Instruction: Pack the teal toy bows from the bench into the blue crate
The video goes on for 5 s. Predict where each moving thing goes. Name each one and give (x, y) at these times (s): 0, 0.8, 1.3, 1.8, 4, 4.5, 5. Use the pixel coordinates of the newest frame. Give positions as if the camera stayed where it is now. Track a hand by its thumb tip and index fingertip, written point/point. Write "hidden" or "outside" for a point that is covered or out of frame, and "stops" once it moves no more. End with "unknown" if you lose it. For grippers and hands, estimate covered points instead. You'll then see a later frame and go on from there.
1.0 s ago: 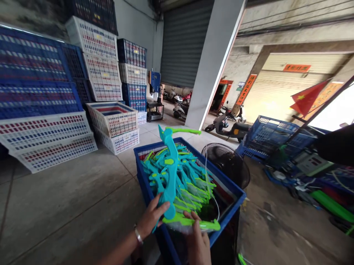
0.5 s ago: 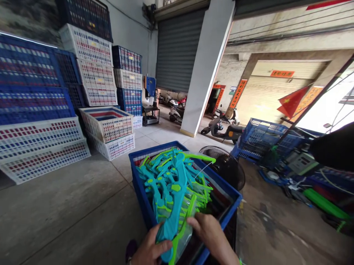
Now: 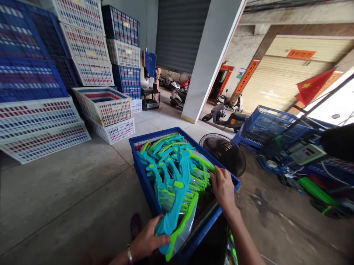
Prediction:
teal and green toy bow: (179, 185) (186, 159) (185, 162) (185, 164) hidden hidden hidden
left hand: (167, 237)/(167, 217) (177, 178)/(173, 177) unknown
right hand: (211, 173)/(212, 168) (194, 195)/(194, 197) (184, 201)/(183, 205) (180, 170)/(187, 169) unknown

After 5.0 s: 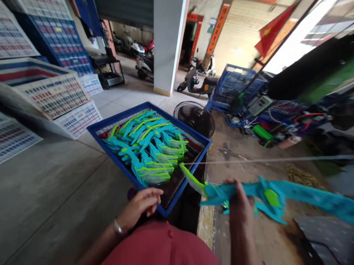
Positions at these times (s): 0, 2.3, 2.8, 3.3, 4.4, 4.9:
teal and green toy bow: (271, 196) (174, 183) (172, 179) (171, 183) (170, 223) (172, 222)
left hand: (161, 197)/(164, 193) (118, 198)/(126, 186) (118, 192)/(126, 179) (116, 182)/(121, 179) (139, 170)/(136, 163) (144, 165)/(142, 158)

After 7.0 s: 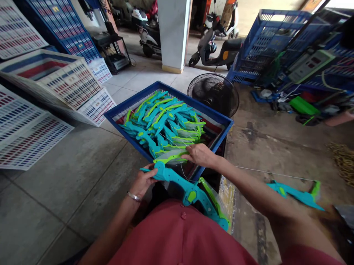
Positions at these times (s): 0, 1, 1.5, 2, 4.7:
teal and green toy bow: (191, 194) (199, 169) (179, 143) (169, 143) hidden
left hand: (159, 169)/(157, 165) (161, 162)/(167, 153) (157, 141)/(165, 140) (158, 121)/(163, 126) (131, 172)/(139, 147)
right hand: (180, 158)/(189, 154) (203, 175)/(206, 173) (180, 149)/(176, 142) unknown

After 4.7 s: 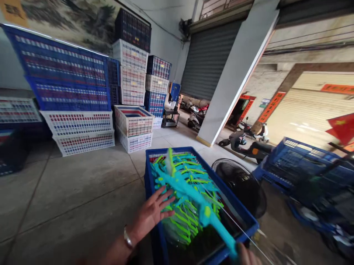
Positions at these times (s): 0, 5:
left hand: (156, 202)/(166, 188) outside

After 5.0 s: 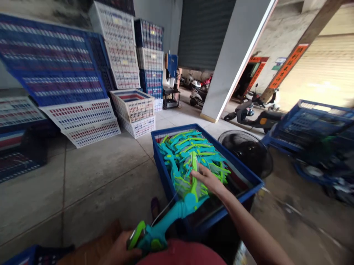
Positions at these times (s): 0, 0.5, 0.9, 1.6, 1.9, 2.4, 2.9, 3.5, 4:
teal and green toy bow: (157, 237) (154, 232) (168, 215) (170, 218) (171, 214) (173, 210) (181, 203) (212, 177) (208, 172)
right hand: (191, 172)/(191, 171) (193, 195)/(191, 185) (185, 213)/(178, 201) (188, 213)/(188, 199) (189, 210)/(191, 197) (207, 188)/(204, 187) (217, 187)/(210, 189) (206, 187)/(207, 187) (199, 176)/(202, 178)

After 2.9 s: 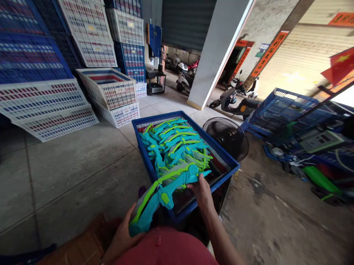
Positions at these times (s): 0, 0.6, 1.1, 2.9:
teal and green toy bow: (165, 193) (196, 164) (192, 159) (201, 163)
left hand: (145, 226)/(135, 203) (167, 199)/(160, 183) (139, 211)/(135, 209) (148, 192)/(151, 185)
right hand: (200, 174)/(192, 176) (189, 174)/(191, 173) (184, 163)/(186, 165) (189, 168)/(190, 170)

